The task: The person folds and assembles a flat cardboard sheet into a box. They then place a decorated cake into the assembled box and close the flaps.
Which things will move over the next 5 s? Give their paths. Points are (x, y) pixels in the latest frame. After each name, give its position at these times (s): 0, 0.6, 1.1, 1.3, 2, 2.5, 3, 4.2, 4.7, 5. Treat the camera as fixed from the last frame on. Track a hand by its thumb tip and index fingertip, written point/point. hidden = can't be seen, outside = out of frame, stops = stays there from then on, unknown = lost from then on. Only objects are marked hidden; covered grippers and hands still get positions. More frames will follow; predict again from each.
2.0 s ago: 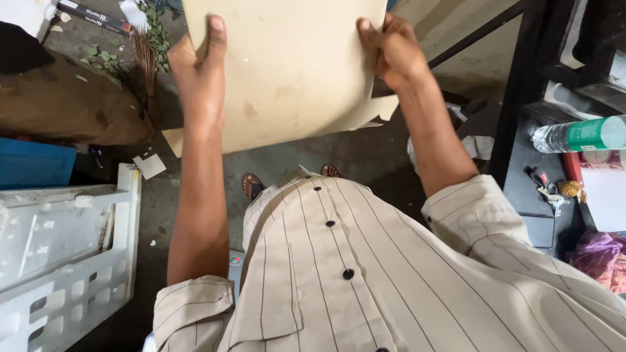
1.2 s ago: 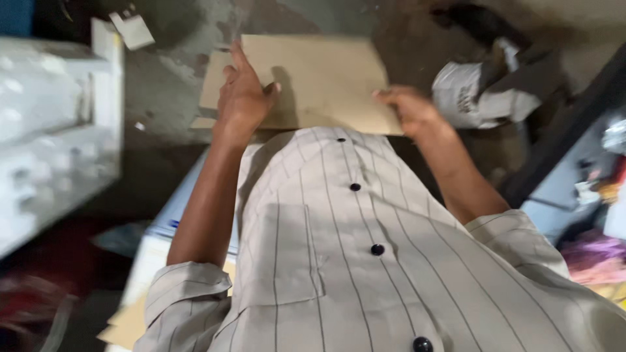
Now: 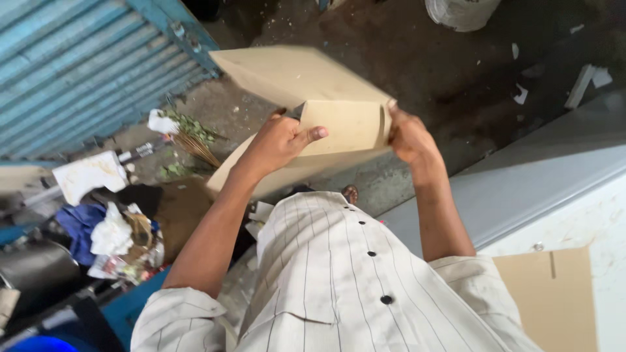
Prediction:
large folding cardboard box blank: (313, 112) (347, 64) (402, 124) (427, 141) (323, 129) (327, 127) (383, 140) (564, 107) (597, 101) (619, 94)
left hand: (323, 130)/(281, 146) (280, 115)/(246, 85) (341, 101)/(346, 98) (367, 94)/(369, 95) (287, 62)/(283, 61) (299, 63)/(293, 65) (354, 95)/(349, 90) outside outside outside/(619, 40)
right hand: (391, 104)/(378, 116) (415, 56)/(428, 56) (480, 69)/(487, 51) (533, 42)/(540, 42) (378, 103)/(358, 114) (381, 111)/(377, 106) (419, 170)/(424, 167) outside outside outside

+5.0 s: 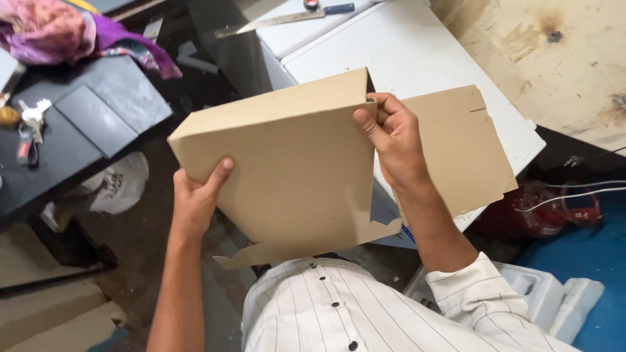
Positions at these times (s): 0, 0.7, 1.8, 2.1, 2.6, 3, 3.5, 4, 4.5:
large folding cardboard box blank: (289, 171) (299, 178) (249, 181) (261, 197) (245, 233) (172, 273) outside outside (189, 328)
left hand: (227, 163)/(229, 156) (236, 170)/(237, 163) (199, 191)/(205, 185) (213, 222)/(213, 213) (205, 267)/(213, 260) (175, 323)/(183, 312) outside outside (232, 327)/outside
right hand: (359, 112)/(357, 102) (367, 136)/(376, 104) (303, 101)/(300, 104) (287, 120)/(282, 116) (257, 178)/(258, 181) (180, 222)/(178, 223) outside outside (135, 294)/(137, 299)

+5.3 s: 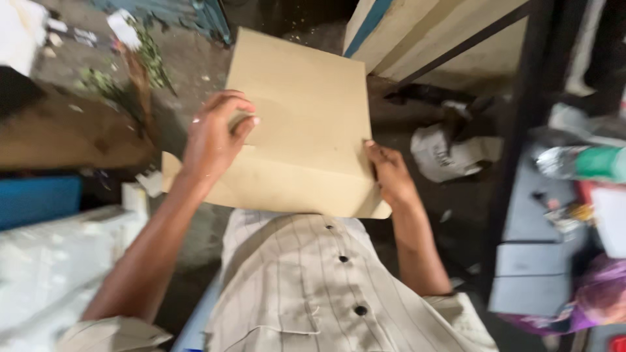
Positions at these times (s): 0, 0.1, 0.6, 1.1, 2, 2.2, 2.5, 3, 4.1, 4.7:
large folding cardboard box blank: (298, 127) (287, 131) (312, 159) (320, 256) (234, 194) (227, 200) (244, 215) (251, 268) outside outside
left hand: (257, 120)/(251, 108) (237, 115)/(229, 101) (239, 139)/(225, 126) (285, 195)/(293, 206) (210, 149)/(199, 166) (203, 174)/(209, 180) (196, 173)/(202, 176) (221, 238)/(234, 231) (267, 292)/(262, 294) outside
right hand: (371, 144)/(358, 151) (355, 143)/(345, 144) (388, 186)/(378, 188) (363, 322)/(367, 322) (262, 279)/(227, 287) (277, 224)/(261, 223) (295, 224)/(294, 219) (300, 306)/(299, 305) outside outside

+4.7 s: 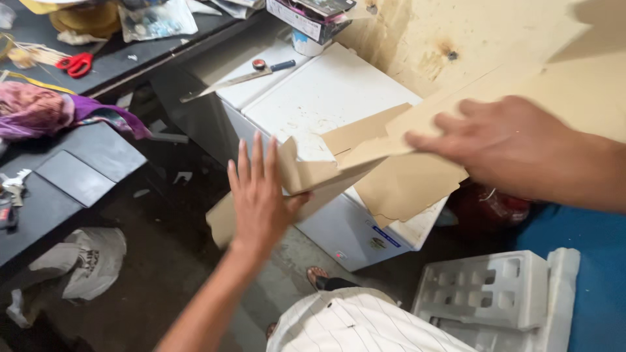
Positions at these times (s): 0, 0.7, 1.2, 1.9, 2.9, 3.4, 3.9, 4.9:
large folding cardboard box blank: (362, 156) (305, 204) (273, 234) (242, 283) (293, 267) (291, 267) (279, 273) (318, 191)
left hand: (314, 197)/(276, 132) (266, 214)/(271, 188) (256, 262)/(251, 267) (224, 313)/(203, 275) (242, 280)/(266, 268) (264, 279)/(263, 257) (313, 336)/(327, 319) (295, 133)/(295, 135)
right hand: (469, 152)/(410, 131) (394, 225)/(354, 212) (294, 250)/(277, 218) (263, 282)/(255, 285) (314, 288)/(300, 262) (309, 282)/(304, 271) unknown

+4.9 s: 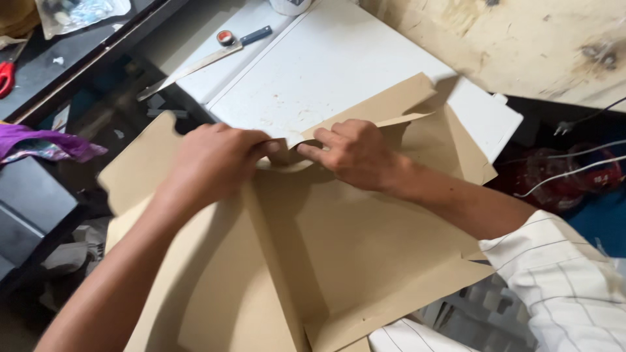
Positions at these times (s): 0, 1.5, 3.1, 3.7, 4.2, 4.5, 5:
large folding cardboard box blank: (293, 244) (412, 50) stops
smaller slotted cardboard sheet: (391, 103) (379, 199) hidden (216, 238) (221, 249) (206, 243) (203, 275)
left hand: (264, 149)/(268, 146) (343, 210)/(316, 198) (223, 250)/(199, 240) (196, 242)/(195, 237) (193, 247)/(190, 244) (190, 253)/(190, 256) (211, 290)/(198, 285)
right hand: (327, 145)/(306, 142) (441, 156)/(468, 145) (243, 204)/(240, 203) (253, 218)/(246, 218) (236, 212)/(237, 213) (233, 228)/(228, 226) (220, 261)/(221, 249)

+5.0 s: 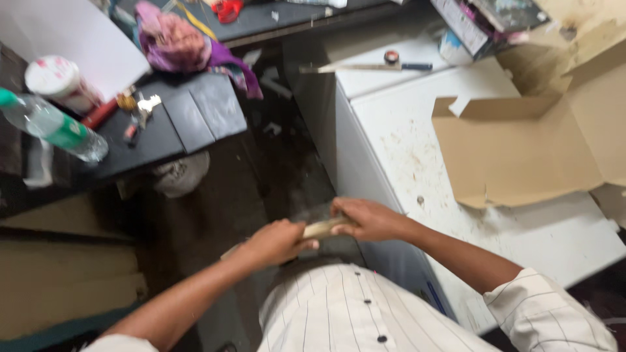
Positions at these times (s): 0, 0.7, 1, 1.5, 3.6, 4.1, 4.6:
smaller slotted cardboard sheet: (315, 232) (274, 229) (285, 179) (300, 136) hidden hidden (304, 141)
left hand: (318, 246)/(303, 237) (262, 217)/(262, 209) (278, 181)/(271, 184) (284, 162)/(282, 156) unknown
right hand: (336, 228)/(336, 219) (291, 203)/(284, 188) (272, 21)/(269, 22) outside outside outside outside

